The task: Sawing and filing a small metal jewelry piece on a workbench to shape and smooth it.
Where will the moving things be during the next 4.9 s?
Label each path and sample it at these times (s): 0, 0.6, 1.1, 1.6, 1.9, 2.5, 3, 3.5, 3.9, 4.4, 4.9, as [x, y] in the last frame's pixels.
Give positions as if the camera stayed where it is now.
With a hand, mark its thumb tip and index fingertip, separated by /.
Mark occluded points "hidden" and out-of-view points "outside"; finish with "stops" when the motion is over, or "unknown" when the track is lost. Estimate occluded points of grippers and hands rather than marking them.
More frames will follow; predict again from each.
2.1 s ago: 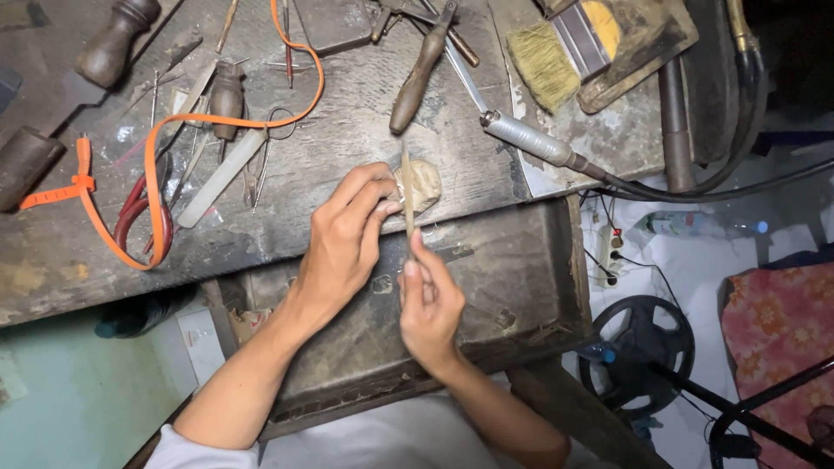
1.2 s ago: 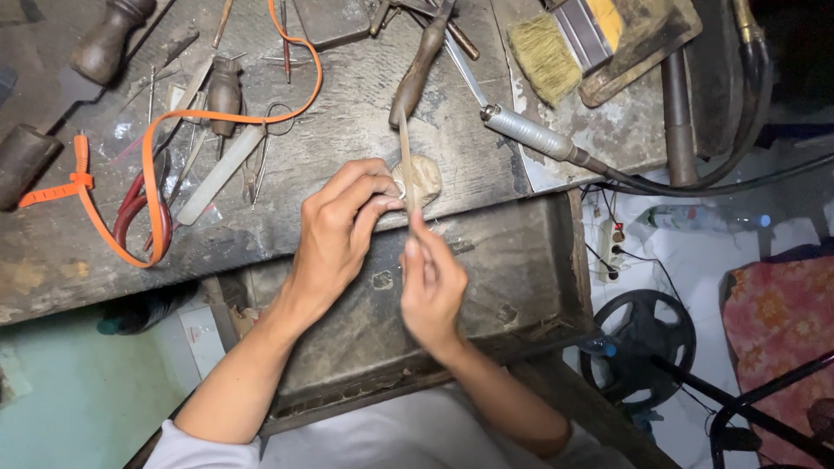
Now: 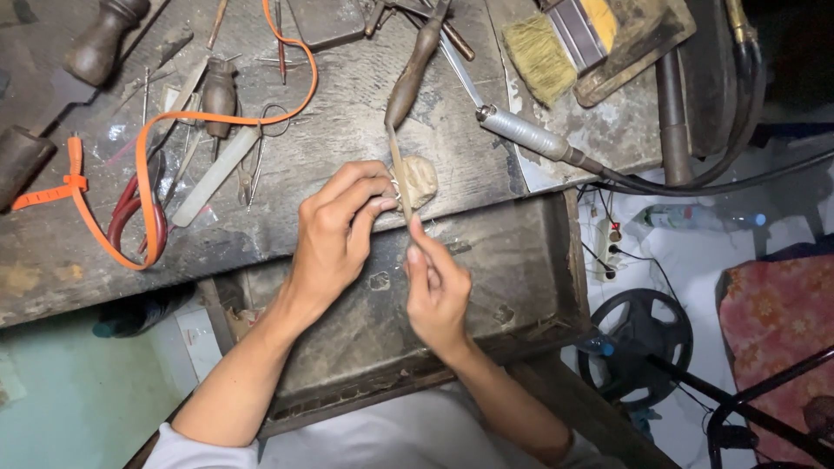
flat metal hand file: [401, 185] [400, 173] [403, 178] [394, 159] [403, 180] [399, 174] [407, 206] [407, 200] [404, 189] [395, 157] [400, 168]
right hand: [415, 250]/[413, 221] [417, 242]/[413, 211] [415, 248]/[415, 222] [414, 235]/[412, 203] [414, 254]/[413, 226] [417, 251]/[416, 220] [416, 274]/[416, 244] [419, 266]/[417, 237] [418, 264]/[416, 233] [415, 236]/[411, 203] [413, 245]/[413, 213]

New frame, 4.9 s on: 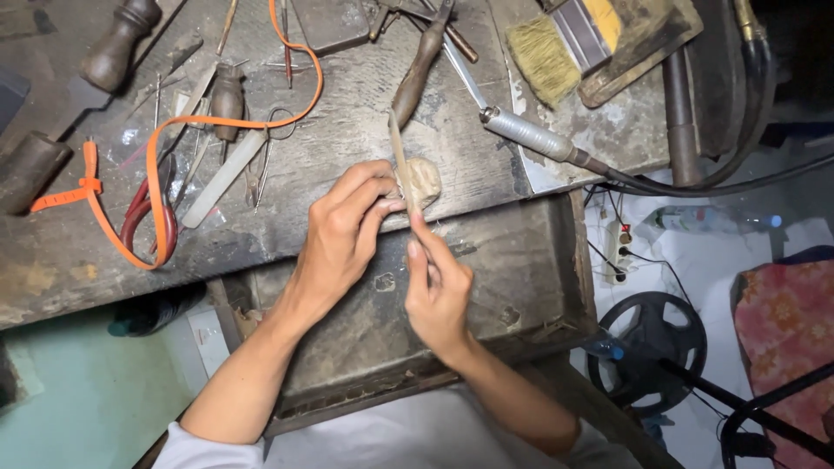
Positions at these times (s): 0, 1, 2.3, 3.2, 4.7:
flat metal hand file: [403, 171] [425, 125] [431, 158] [421, 180] [432, 156]
small silver ring: [400, 189] [394, 199] [419, 218] [417, 216] [410, 212]
left hand: [397, 195]/[397, 200] [396, 203]/[386, 186] [417, 223]/[416, 223] [418, 222]/[417, 224] [398, 219]/[392, 189]
right hand: [416, 247]/[416, 216] [417, 211]/[417, 185] [425, 216]/[418, 205] [426, 217]/[417, 208] [424, 215]/[424, 205]

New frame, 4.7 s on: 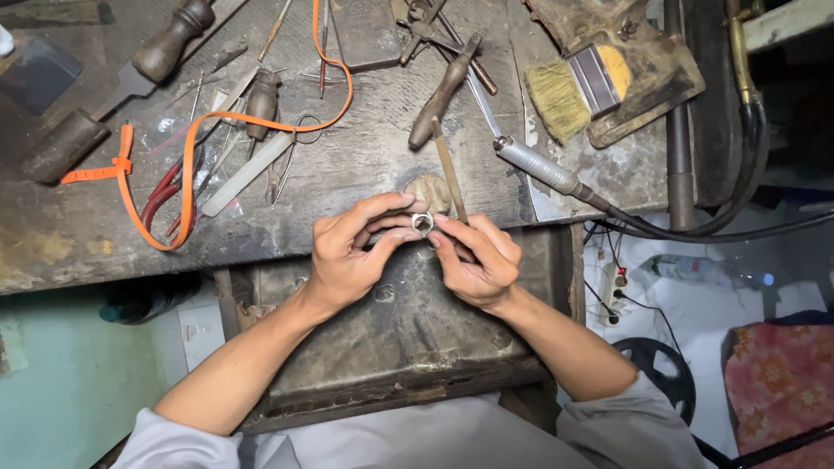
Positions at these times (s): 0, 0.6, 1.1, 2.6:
flat metal hand file: [448, 173] [430, 182] [431, 179] [422, 194]
small silver ring: [422, 223] [426, 229] [423, 224] [416, 204]
left hand: [411, 228]/[408, 199] [417, 224]/[421, 224] [418, 225]/[427, 217] [407, 210]/[411, 210]
right hand: [435, 228]/[436, 217] [427, 231]/[428, 227] [427, 230]/[428, 228] [423, 276]/[425, 243]

